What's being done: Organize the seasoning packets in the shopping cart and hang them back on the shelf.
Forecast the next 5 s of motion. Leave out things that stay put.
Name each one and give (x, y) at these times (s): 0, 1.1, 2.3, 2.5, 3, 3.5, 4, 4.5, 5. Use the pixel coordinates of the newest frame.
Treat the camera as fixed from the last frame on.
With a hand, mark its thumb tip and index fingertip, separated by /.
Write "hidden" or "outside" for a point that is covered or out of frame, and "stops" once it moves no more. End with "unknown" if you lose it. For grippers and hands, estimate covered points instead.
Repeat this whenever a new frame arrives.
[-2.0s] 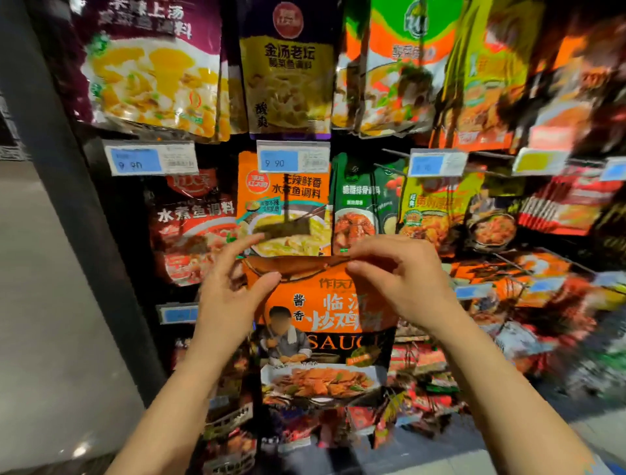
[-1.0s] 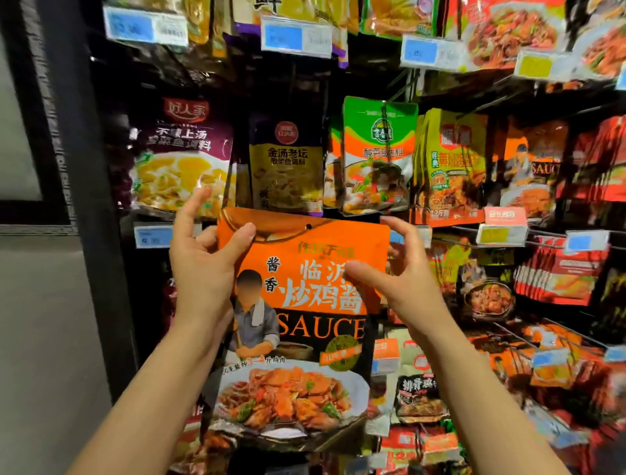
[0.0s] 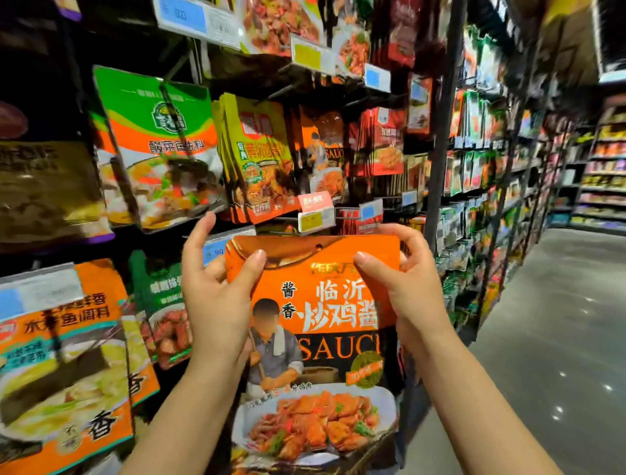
orange and black chicken sauce packet: (315, 353) (370, 161) (342, 158) (352, 155) hidden hidden hidden hidden hidden
left hand: (259, 251)/(218, 213) (358, 89)/(362, 81) (337, 171)/(326, 152) (339, 170)/(326, 164) (108, 360)/(100, 350) unknown
right hand: (356, 256)/(375, 230) (374, 109)/(384, 93) (332, 172)/(334, 135) (331, 180)/(329, 147) (126, 336)/(104, 323) unknown

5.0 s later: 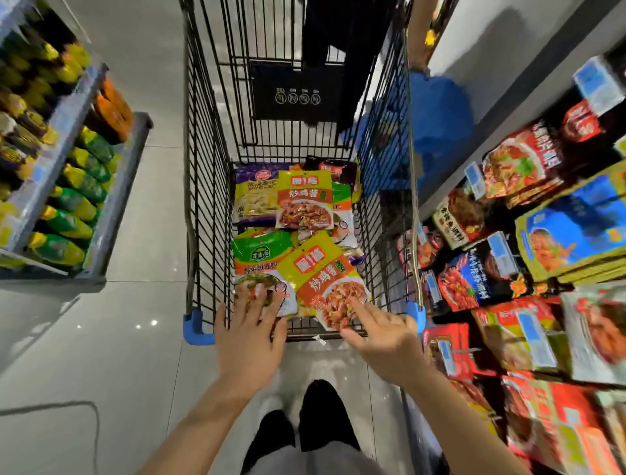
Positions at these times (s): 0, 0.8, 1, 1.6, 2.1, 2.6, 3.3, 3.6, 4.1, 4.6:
yellow and red chicken sauce packet: (305, 200) (305, 200) (305, 200) (297, 206) (283, 191) (299, 289) (309, 287) (311, 289) (293, 302) (226, 320)
left hand: (280, 313)/(275, 300) (219, 246)/(215, 217) (225, 247)/(217, 213) (229, 247)/(216, 215) (230, 249)/(218, 220) (231, 248)/(220, 220) (227, 245)/(216, 219) (229, 247)/(217, 221) (232, 255)/(228, 235) (264, 301)/(268, 249)
right hand: (343, 327)/(345, 316) (301, 272)/(307, 257) (309, 258)/(318, 242) (324, 239)/(339, 223) (312, 218)/(313, 187) (345, 321)/(341, 283) (311, 274)/(294, 260) (310, 269)/(304, 266) (323, 288)/(318, 285) (327, 310)/(325, 300)

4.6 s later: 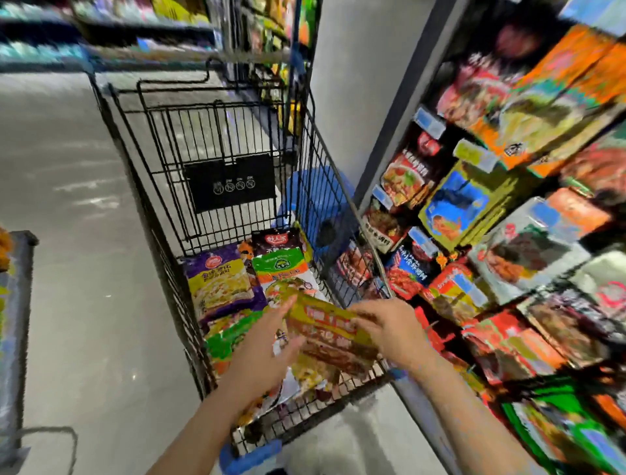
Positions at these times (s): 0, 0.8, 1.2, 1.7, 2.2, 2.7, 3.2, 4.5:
yellow and red chicken sauce packet: (328, 333) (491, 350) (339, 295) (323, 284) (315, 261) (327, 263) (333, 258) (343, 251)
green and white pickled fish seasoning packet: (240, 353) (240, 353) (240, 353) (256, 360) (251, 385) (262, 354) (273, 295) (277, 279)
left hand: (307, 333)/(296, 290) (435, 280)/(466, 259) (289, 260)/(298, 229) (259, 303)/(249, 295) (248, 322)/(250, 316) (268, 296)/(269, 294) (284, 253)/(285, 244) (273, 255)/(281, 249)
right hand: (353, 319)/(345, 314) (545, 307)/(533, 295) (372, 252)/(365, 246) (322, 268)/(321, 266) (339, 261)/(341, 266) (362, 260)/(353, 264) (360, 270)/(354, 253) (366, 250)/(361, 256)

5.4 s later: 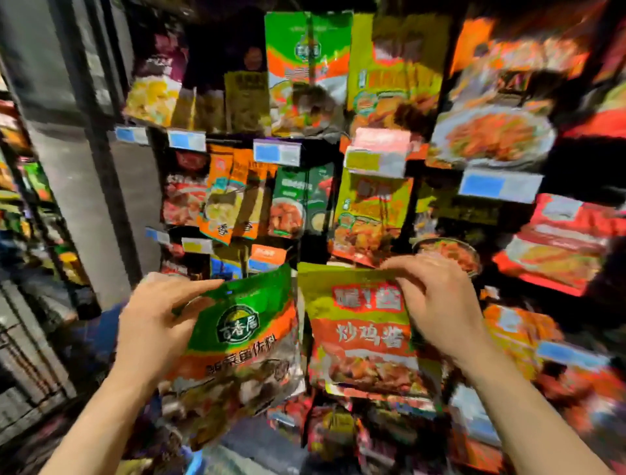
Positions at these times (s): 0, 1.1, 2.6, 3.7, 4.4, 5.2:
yellow and red chicken sauce packet: (367, 333) (450, 322) (347, 256) (345, 254) (359, 281) (353, 231)
green and white pickled fish seasoning packet: (235, 353) (308, 318) (254, 270) (248, 263) (267, 283) (265, 265)
left hand: (207, 301)/(217, 282) (300, 251)/(309, 239) (242, 228)/(250, 221) (241, 217)/(251, 210) (258, 248)/(265, 236) (255, 222)/(261, 211)
right hand: (397, 278)/(380, 269) (501, 233)/(481, 231) (377, 205)/(367, 203) (383, 190)/(371, 185) (393, 224)/(383, 222) (377, 185)/(372, 179)

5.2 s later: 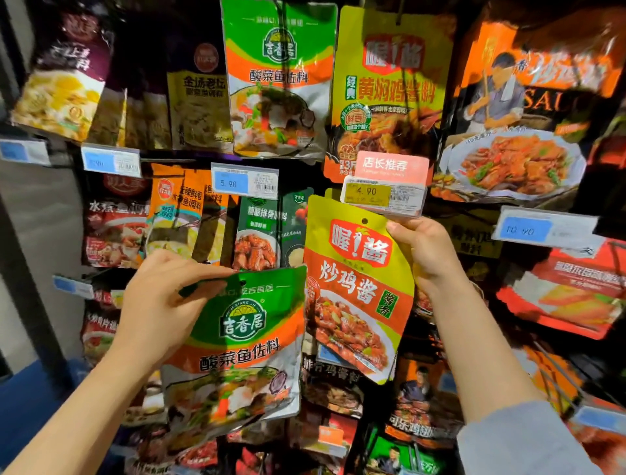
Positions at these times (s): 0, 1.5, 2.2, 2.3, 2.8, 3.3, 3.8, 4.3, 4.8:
yellow and red chicken sauce packet: (356, 287) (372, 290) (359, 271) (359, 272) (361, 281) (368, 281) (371, 276) (366, 279) (358, 257)
green and white pickled fish seasoning packet: (238, 355) (258, 339) (253, 338) (255, 336) (262, 335) (272, 338) (268, 341) (273, 336) (260, 337)
left hand: (218, 287)/(228, 272) (241, 276)/(251, 262) (239, 279)/(248, 267) (242, 274)/(248, 264) (246, 273)/(253, 261) (257, 274)/(263, 260) (257, 273)/(264, 261) (262, 272)/(266, 261) (242, 264)/(253, 244)
right hand: (384, 225)/(378, 217) (390, 227)/(383, 209) (390, 213)/(389, 191) (389, 212)/(388, 190) (390, 218)/(389, 201) (390, 215)/(389, 202) (391, 212)/(391, 200) (389, 209)/(389, 203) (400, 215)/(412, 204)

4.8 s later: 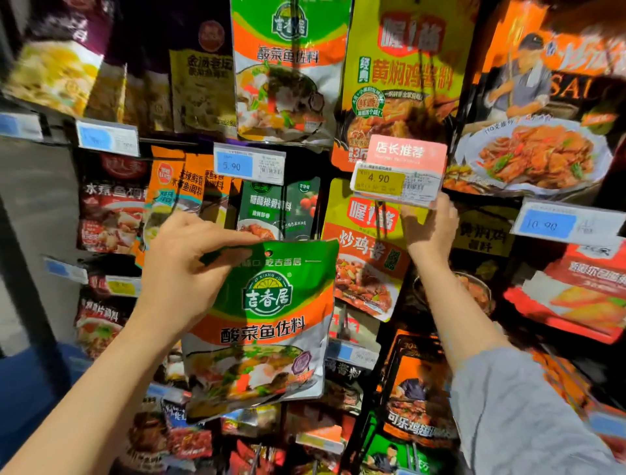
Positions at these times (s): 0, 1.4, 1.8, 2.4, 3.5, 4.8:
yellow and red chicken sauce packet: (364, 250) (309, 170) stops
green and white pickled fish seasoning packet: (262, 328) (292, 321) (256, 127) (250, 46) (277, 53) outside
left hand: (245, 250)/(257, 228) (217, 213)/(203, 183) outside outside (289, 6)/outside (125, 58)/(120, 59)
right hand: (410, 207)/(423, 196) (361, 205)/(366, 183) outside outside outside (143, 82)/(125, 15)

